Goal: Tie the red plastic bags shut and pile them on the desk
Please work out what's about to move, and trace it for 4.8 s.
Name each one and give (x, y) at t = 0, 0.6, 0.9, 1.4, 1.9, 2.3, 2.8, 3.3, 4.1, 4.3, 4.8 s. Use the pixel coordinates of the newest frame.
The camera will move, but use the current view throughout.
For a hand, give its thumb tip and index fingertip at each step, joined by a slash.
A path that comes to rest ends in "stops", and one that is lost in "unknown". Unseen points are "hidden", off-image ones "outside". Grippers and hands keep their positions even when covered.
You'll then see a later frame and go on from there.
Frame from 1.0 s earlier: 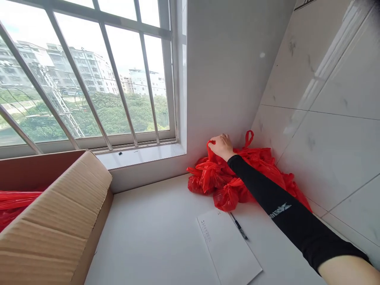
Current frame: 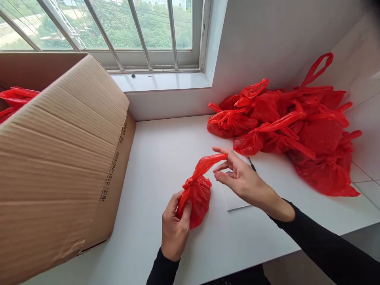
small knotted red plastic bag: (196, 199) (198, 209) (199, 217) (198, 223) (200, 224) (194, 206) (194, 196) (210, 180) (211, 181) (209, 182) (212, 188)
left hand: (190, 199)/(191, 192) (194, 203)/(191, 197) (197, 208)/(193, 203) (194, 219)/(190, 203) (194, 216)/(192, 209) (184, 200)/(187, 193) (180, 187)/(198, 182) unknown
right hand: (213, 175)/(210, 154) (206, 196)/(197, 195) (201, 206)/(197, 204) (208, 207)/(203, 214) (209, 206)/(198, 207) (214, 184)/(209, 176) (212, 170)/(203, 170) (211, 166)/(207, 164) (225, 160)/(217, 159) (221, 165)/(215, 160) (219, 167)/(217, 169)

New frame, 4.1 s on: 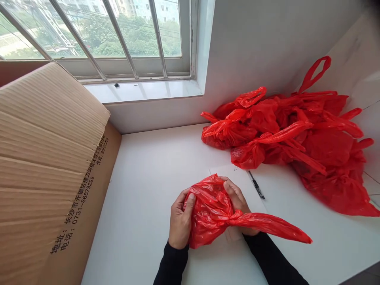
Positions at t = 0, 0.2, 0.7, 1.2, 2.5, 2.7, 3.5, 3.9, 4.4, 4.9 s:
small knotted red plastic bag: (209, 211) (207, 213) (211, 222) (211, 220) (193, 190) (197, 190) (207, 203) (210, 207) (211, 214) (214, 207)
left hand: (194, 194)/(197, 187) (194, 196)/(200, 189) (210, 205)/(209, 201) (214, 207)/(209, 205) (194, 198)/(186, 180) (202, 202)/(194, 182) (207, 218)/(204, 193) (196, 197)/(199, 183) (200, 200)/(201, 191) (201, 200)/(201, 186)
right hand: (225, 182)/(215, 179) (220, 189)/(213, 181) (218, 193)/(216, 194) (215, 194)/(214, 197) (215, 193)/(209, 181) (215, 191)/(211, 189) (219, 192)/(213, 193) (224, 188)/(219, 182) (217, 201)/(215, 190) (217, 200)/(220, 206)

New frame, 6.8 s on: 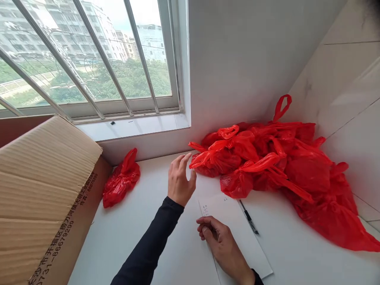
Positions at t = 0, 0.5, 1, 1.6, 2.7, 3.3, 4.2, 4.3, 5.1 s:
small knotted red plastic bag: (218, 161) (225, 162) (202, 238) (203, 257) (194, 260) (198, 258) (199, 263) (195, 276) (199, 257)
left hand: (193, 169)/(192, 155) (213, 159)/(214, 162) (188, 251)/(185, 234) (194, 254)/(195, 239) (186, 257)/(183, 238) (184, 262)/(184, 241) (195, 261)/(194, 246) (189, 256)/(188, 243) (181, 251)/(186, 236)
right hand: (203, 224)/(196, 225) (217, 213)/(208, 205) (213, 227)/(204, 219) (216, 227)/(209, 225) (208, 237)/(197, 233) (206, 248)/(200, 252) (207, 248)/(203, 223) (204, 250)/(199, 230) (209, 244)/(206, 222)

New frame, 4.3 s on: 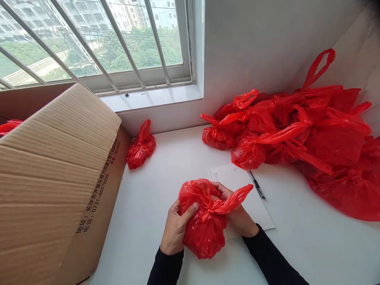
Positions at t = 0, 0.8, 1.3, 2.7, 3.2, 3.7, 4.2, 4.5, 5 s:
small knotted red plastic bag: (202, 217) (206, 206) (197, 203) (208, 213) (202, 217) (206, 222) (195, 209) (199, 207) (196, 204)
left hand: (197, 202)/(197, 196) (191, 199)/(195, 191) (192, 201)/(188, 190) (190, 204)/(200, 197) (195, 206)/(199, 193) (197, 201)/(200, 192) (180, 194)/(186, 187) (194, 200)/(194, 189) (195, 205)/(190, 192)
right hand: (211, 199)/(206, 186) (215, 196)/(213, 181) (213, 193)/(206, 183) (216, 194)/(209, 195) (212, 195)/(206, 187) (209, 199)/(202, 194) (209, 197)/(204, 181) (209, 199)/(208, 177) (208, 200)/(202, 193)

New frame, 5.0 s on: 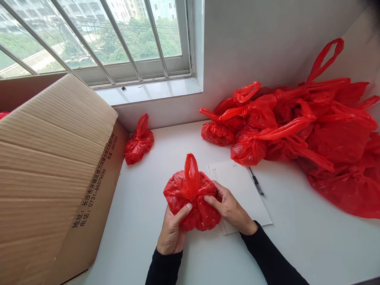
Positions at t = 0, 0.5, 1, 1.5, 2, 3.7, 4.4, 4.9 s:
small knotted red plastic bag: (192, 200) (182, 197) (185, 195) (158, 157) (156, 138) (160, 144) stops
small knotted red plastic bag: (217, 133) (217, 133) (217, 133) (217, 133) (217, 133) (211, 192) (208, 204) (207, 203)
left hand: (191, 200)/(187, 188) (178, 196)/(174, 186) (174, 186)/(179, 180) (172, 166)/(166, 155) (164, 151)/(165, 143) (179, 186)/(189, 179) (204, 200)/(205, 190) (203, 199)/(201, 194)
right hand: (204, 196)/(199, 189) (202, 202)/(197, 180) (202, 198)/(196, 188) (200, 195)/(196, 188) (198, 192)/(193, 189) (220, 178)/(216, 188) (217, 185)/(213, 183) (218, 187)/(212, 175)

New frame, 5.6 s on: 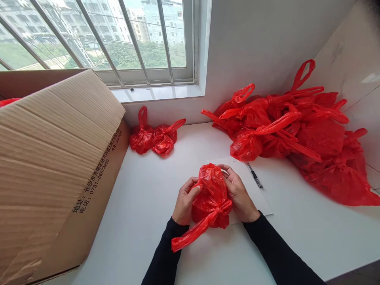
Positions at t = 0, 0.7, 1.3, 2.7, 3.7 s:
small knotted red plastic bag: (211, 196) (208, 200) (208, 198) (200, 194) (205, 193)
left hand: (202, 185)/(204, 183) (202, 182)/(204, 180) (204, 184)/(204, 181) (200, 182)/(195, 177) (204, 185)/(201, 184)
right hand: (218, 173)/(216, 166) (217, 173)/(213, 181) (217, 173)/(211, 173) (211, 192)/(205, 165) (210, 180)/(210, 164)

